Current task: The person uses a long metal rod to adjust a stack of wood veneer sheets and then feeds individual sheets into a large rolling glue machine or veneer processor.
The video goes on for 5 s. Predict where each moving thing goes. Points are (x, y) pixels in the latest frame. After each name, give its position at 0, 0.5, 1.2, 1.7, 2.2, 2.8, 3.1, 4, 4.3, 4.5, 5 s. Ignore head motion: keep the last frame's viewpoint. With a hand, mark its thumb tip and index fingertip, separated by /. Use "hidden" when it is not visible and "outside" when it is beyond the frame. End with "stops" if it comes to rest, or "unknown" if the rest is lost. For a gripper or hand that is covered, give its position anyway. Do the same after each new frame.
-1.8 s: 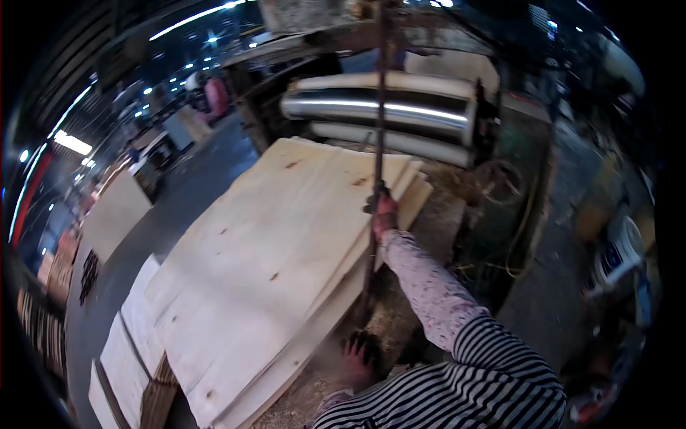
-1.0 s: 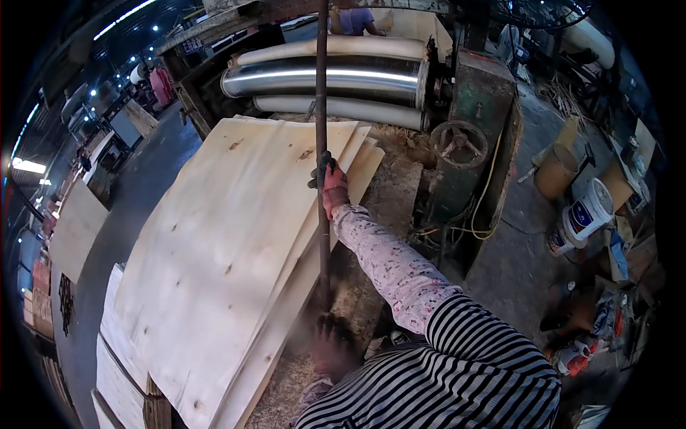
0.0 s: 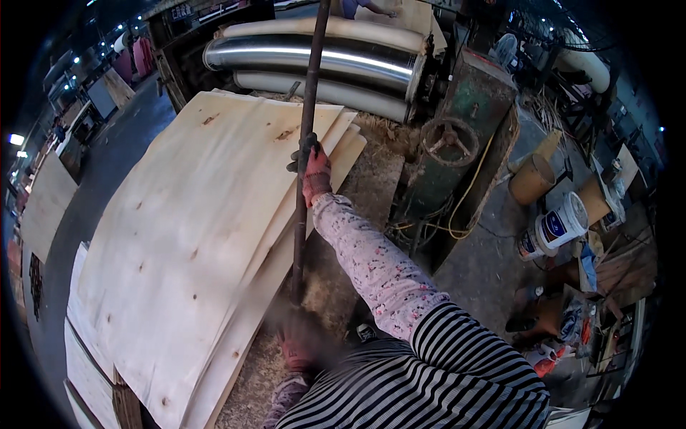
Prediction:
long rusty metal rod: (308, 123) (308, 123) (314, 122) (313, 115) (306, 116) (306, 122) (306, 122) (301, 114) (294, 106) (302, 114) (261, 139)
left hand: (316, 337)/(306, 320) (316, 337)/(306, 318) (322, 332)/(309, 317) (320, 331)/(308, 315) (319, 334)/(308, 316) (319, 336)/(310, 316) (317, 336)/(307, 316) (307, 324)/(280, 309) (284, 332)/(279, 323) (297, 339)/(290, 330) (281, 380)/(276, 374)
right hand: (312, 143)/(303, 145) (312, 142)/(303, 143) (317, 139)/(307, 139) (315, 138)/(304, 141) (310, 144)/(301, 144) (311, 143)/(302, 143) (311, 144)/(302, 143) (303, 138)/(284, 145) (302, 137)/(277, 142) (321, 51)/(300, 48) (271, 70)/(259, 78)

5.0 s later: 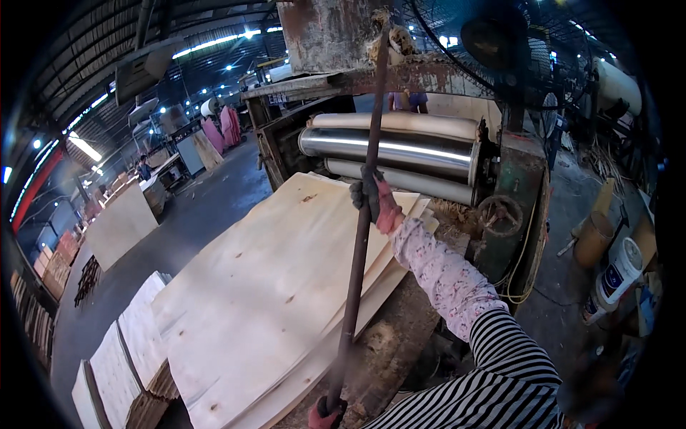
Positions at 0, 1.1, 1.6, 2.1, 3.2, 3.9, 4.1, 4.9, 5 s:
long rusty metal rod: (364, 214) (338, 269) (336, 299) (379, 377) (325, 411) stops
pale veneer sheet with gray streaks: (281, 279) (281, 279) (281, 279) (281, 279) (281, 279) (83, 352) (88, 337) (103, 292) (111, 285)
left hand: (343, 404)/(339, 399) outside outside outside outside (159, 376)/(169, 375) (162, 348)/(165, 351) (171, 362)/(176, 360) (166, 358)/(172, 356)
right hand: (369, 168)/(361, 173) (334, 234)/(339, 238) (309, 378)/(302, 371) (346, 428)/outside (203, 425)/(200, 428) (166, 417)/(173, 403) outside/(185, 414) (180, 345)/(182, 337) (186, 334)/(189, 325)

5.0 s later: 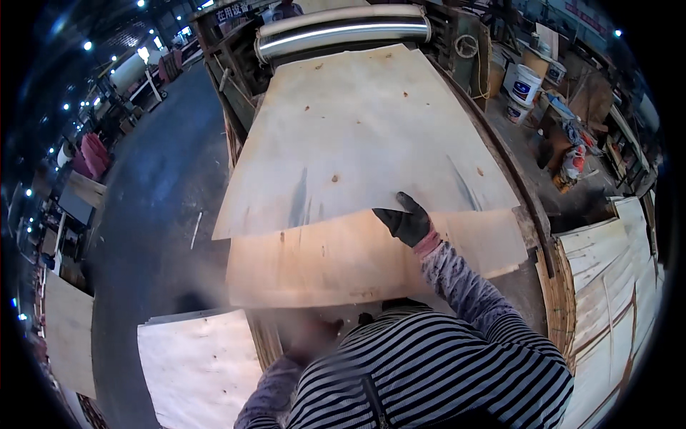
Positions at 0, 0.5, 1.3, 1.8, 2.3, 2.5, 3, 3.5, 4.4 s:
pale veneer sheet with gray streaks: (360, 129) (336, 154) (330, 93) (325, 91) (289, 118) (289, 118) hidden hidden hidden
knotted wood veneer sheet: (359, 255) (359, 255) (359, 255) (342, 207) (350, 181) (351, 181) (339, 173) (346, 111) (345, 99)
left hand: (337, 336)/(344, 321) (353, 320)/(351, 303) (347, 328)/(352, 312) (247, 292)/(230, 282) (239, 276)/(237, 271) (238, 272)/(232, 267) (173, 230)/(175, 219) (247, 284)/(240, 276) (225, 286)/(218, 277)
right hand: (403, 195)/(390, 187) (398, 170)/(386, 163) (387, 134)/(374, 128) (384, 101)/(373, 105) (391, 250)/(375, 251) (394, 281)/(377, 285) (412, 260)/(393, 262) (404, 140)/(392, 140) (409, 123)/(413, 130)

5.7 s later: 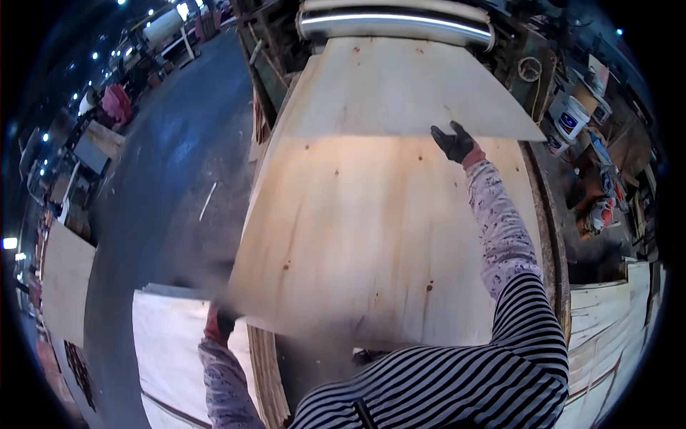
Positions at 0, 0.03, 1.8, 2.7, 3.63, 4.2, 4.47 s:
knotted wood veneer sheet: (373, 214) (372, 221) (391, 97) hidden hidden hidden hidden
knotted wood veneer sheet: hidden hidden (379, 246) (385, 280) (377, 114) (384, 94) (384, 94)
veneer sheet with tan patches: hidden hidden hidden (330, 322) (369, 245) (351, 276) (359, 264)
left hand: (236, 298)/(237, 287) (237, 299)/(238, 287) (255, 320)/(252, 308) (235, 274)/(238, 283) (246, 296)/(241, 287) (208, 279)/(209, 274) (187, 281)/(180, 262)
right hand: (452, 127)/(449, 132) (451, 126)/(445, 129) (445, 141)/(434, 147) (418, 308)/(384, 317) (425, 153)/(409, 159) (365, 344)/(348, 349) (416, 331)/(389, 339)

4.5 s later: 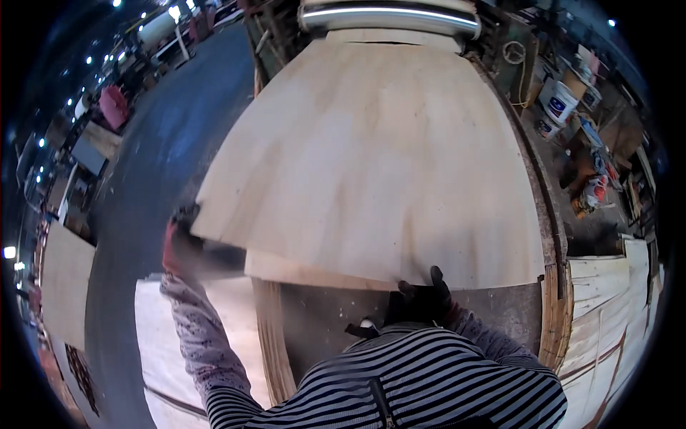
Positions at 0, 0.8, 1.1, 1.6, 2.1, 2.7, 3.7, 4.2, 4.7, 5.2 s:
veneer sheet with tan patches: (381, 150) (405, 50) (410, 38) (410, 38) hidden hidden hidden hidden hidden hidden
pale veneer sheet with small knots: (305, 270) (305, 270) (387, 167) (407, 135) (413, 102) (403, 68) (410, 27) hidden hidden hidden
brown streaked veneer sheet: hidden hidden hidden (369, 250) (369, 250) (369, 250) (417, 126) (418, 73) (403, 66) (407, 30)
tan veneer sheet with gray streaks: hidden hidden hidden hidden hidden hidden (367, 269) (367, 269) (367, 269) (392, 155)
left hand: (206, 225)/(200, 205) (244, 255)/(246, 255) (240, 261)/(240, 254) (259, 203)/(260, 196) (264, 189)/(264, 177) (266, 239)/(260, 228) (332, 255)/(337, 226) (354, 204)/(351, 179) (343, 288)/(339, 261) (344, 253)/(336, 233)
right hand: (428, 269)/(402, 280) (434, 123)/(419, 124) (431, 134)/(423, 134) (419, 248)/(399, 256) (427, 187)/(405, 199) (425, 117)/(409, 120) (434, 237)/(415, 242) (452, 167)/(443, 164) (439, 132)/(433, 132) (438, 264)/(423, 266)

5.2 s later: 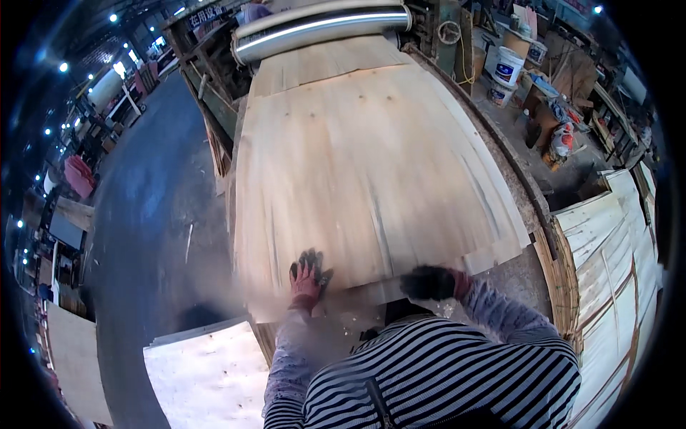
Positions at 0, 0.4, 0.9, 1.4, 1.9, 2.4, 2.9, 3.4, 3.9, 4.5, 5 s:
tan veneer sheet with gray streaks: (348, 172) (354, 157) (348, 108) (334, 82) (329, 71) hidden hidden hidden hidden hidden hidden
tan veneer sheet with small knots: hidden hidden (366, 250) (366, 250) (357, 175) (357, 140) (357, 116) (362, 146) (367, 161) stops
left hand: (327, 278)/(315, 261) (328, 297)/(323, 270) (321, 216)/(310, 195) (341, 296)/(332, 273) (331, 259)/(320, 240) (329, 266)/(331, 242) (335, 222)/(336, 204) (352, 286)/(354, 272) (355, 301)/(355, 285) (354, 310)/(353, 289) (401, 335)/(394, 298)
right hand: (421, 266)/(406, 272) (419, 253)/(409, 262) (405, 167)/(408, 179) (395, 136)/(385, 137) (427, 265)/(411, 268) (414, 223)/(404, 227) (414, 186)/(405, 191) (431, 253)/(418, 259) (507, 249)/(492, 243) stops

